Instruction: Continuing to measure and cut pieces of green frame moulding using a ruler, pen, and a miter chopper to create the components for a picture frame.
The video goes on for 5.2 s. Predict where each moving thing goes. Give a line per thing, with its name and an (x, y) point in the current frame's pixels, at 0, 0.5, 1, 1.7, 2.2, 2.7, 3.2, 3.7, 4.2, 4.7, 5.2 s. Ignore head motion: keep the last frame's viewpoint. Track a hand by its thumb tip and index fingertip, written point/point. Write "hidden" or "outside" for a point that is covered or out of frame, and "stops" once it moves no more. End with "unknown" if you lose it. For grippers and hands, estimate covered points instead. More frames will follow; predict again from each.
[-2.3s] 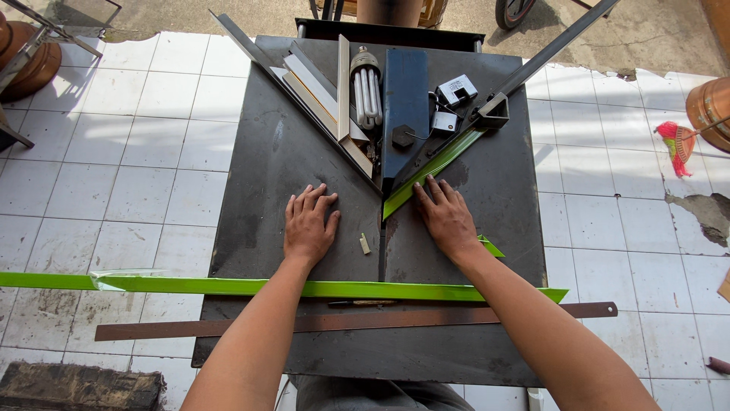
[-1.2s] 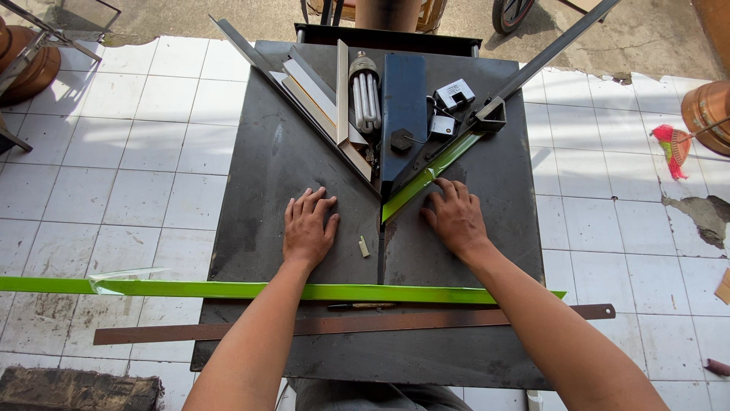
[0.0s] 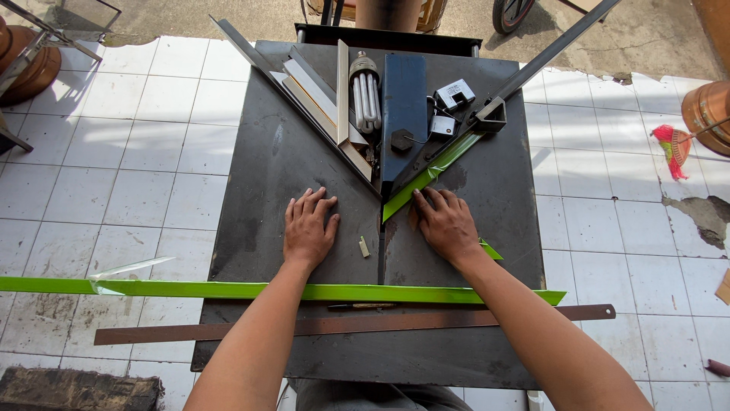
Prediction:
short green moulding piece: (431, 172) (432, 172) (432, 173) (432, 144) (432, 173) (433, 177) (432, 181) (433, 174) stops
left hand: (337, 217)/(335, 201) (337, 216)/(335, 201) (337, 216)/(335, 202) (341, 183)/(339, 170) (337, 216)/(336, 201) stops
right hand: (423, 214)/(415, 191) (423, 216)/(413, 191) (423, 217)/(413, 191) (424, 182)/(414, 163) (420, 212)/(416, 197) (418, 203)/(410, 191) (419, 203)/(414, 196) (423, 206)/(418, 191) (417, 216)/(418, 187) stops

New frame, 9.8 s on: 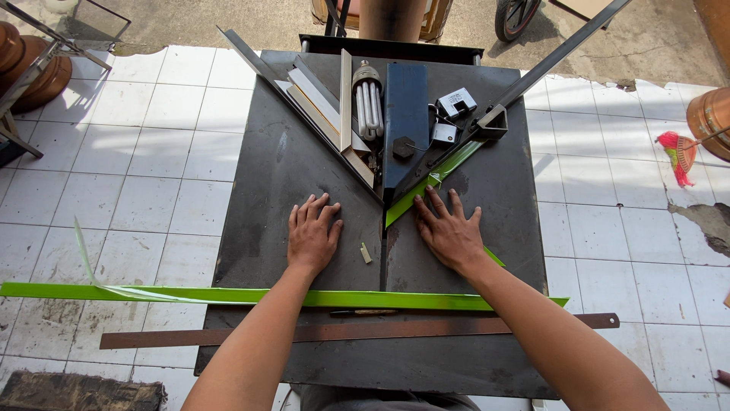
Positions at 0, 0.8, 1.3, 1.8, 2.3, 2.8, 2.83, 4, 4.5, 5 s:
short green moulding piece: (433, 179) (433, 159) (433, 182) (433, 182) (432, 168) (432, 143) (433, 144) (433, 139) (433, 178) (432, 182)
left hand: (340, 222)/(339, 208) (342, 200)/(340, 187) (340, 224)/(338, 211) (340, 224)/(338, 210) (342, 209)/(339, 196) (345, 182)/(342, 172) (345, 185)/(342, 174) (345, 179)/(343, 168) (341, 219)/(339, 207) (340, 222)/(338, 210)
right hand: (422, 224)/(416, 198) (409, 199)/(415, 176) (402, 217)/(412, 197) (402, 217)/(411, 199) (402, 203)/(410, 186) (404, 175)/(410, 160) (404, 178)/(410, 163) (404, 172)/(411, 155) (403, 213)/(410, 194) (401, 215)/(411, 197)

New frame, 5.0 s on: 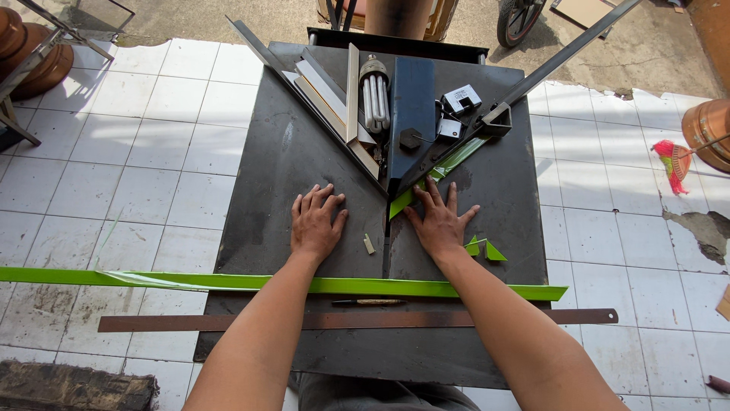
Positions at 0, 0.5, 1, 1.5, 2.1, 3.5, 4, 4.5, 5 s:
short green moulding piece: (437, 174) (437, 174) (439, 146) (438, 145) (443, 166) stops
left hand: (345, 211)/(343, 199) (346, 212)/(343, 200) (350, 183)/(348, 172) (349, 181)/(347, 171) (444, 197)/(448, 194) (462, 166)/(457, 170) stops
right hand: (406, 205)/(415, 189) (406, 206)/(416, 190) (410, 178)/(416, 164) (409, 178)/(415, 161) (412, 211)/(417, 190) (478, 108)/(492, 108) (496, 94)/(498, 92) (483, 102)/(493, 105) (477, 120)/(490, 116)

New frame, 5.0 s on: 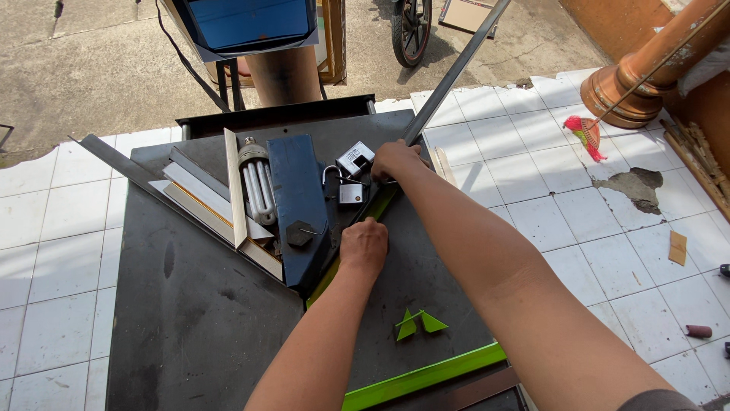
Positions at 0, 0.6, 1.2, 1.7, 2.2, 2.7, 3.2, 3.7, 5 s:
short green moulding piece: (352, 237) (352, 239) (353, 239) (352, 242) (348, 252) (354, 255) (359, 302) outside outside
long green moulding strip: (411, 380) (411, 380) (411, 380) (411, 380) outside outside outside outside (118, 275)
left hand: (375, 233)/(373, 238) (375, 233)/(373, 237) (375, 234)/(373, 238) (377, 238)/(373, 237) (375, 385)/(374, 371) outside outside outside (184, 290)/(177, 286)
right hand: (374, 181)/(388, 172) (373, 175)/(386, 165) (391, 150)/(396, 148) (384, 146)/(404, 143) (346, 271)/(338, 249) (345, 293)/(334, 272) (341, 332)/(332, 330) outside (319, 388)/(329, 356)

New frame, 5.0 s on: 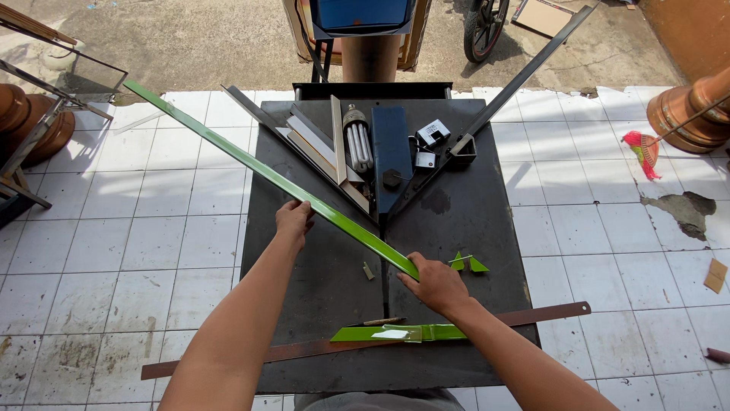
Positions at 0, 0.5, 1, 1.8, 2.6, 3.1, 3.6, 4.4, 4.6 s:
long green moulding strip: (279, 180) (290, 163) (287, 153) (290, 155) (291, 156) (291, 150) (294, 133) (280, 166) (287, 185)
small green triangular offcut: hidden hidden hidden hidden hidden hidden (390, 222) (418, 281) hidden
left hand: (308, 203)/(299, 202) (365, 229)/(335, 210) (348, 215)/(331, 193) (353, 214)/(328, 190) (353, 213)/(328, 188) (355, 208)/(329, 183) (354, 183)/(329, 160) (343, 239)/(336, 214) (366, 256)/(356, 234)
right hand: (402, 276)/(408, 260) (403, 235)/(405, 232) (425, 230)/(424, 218) (424, 237)/(423, 219) (425, 238)/(424, 218) (426, 233)/(424, 214) (422, 206)/(420, 189) (412, 284)/(412, 271) (385, 281)/(387, 258)

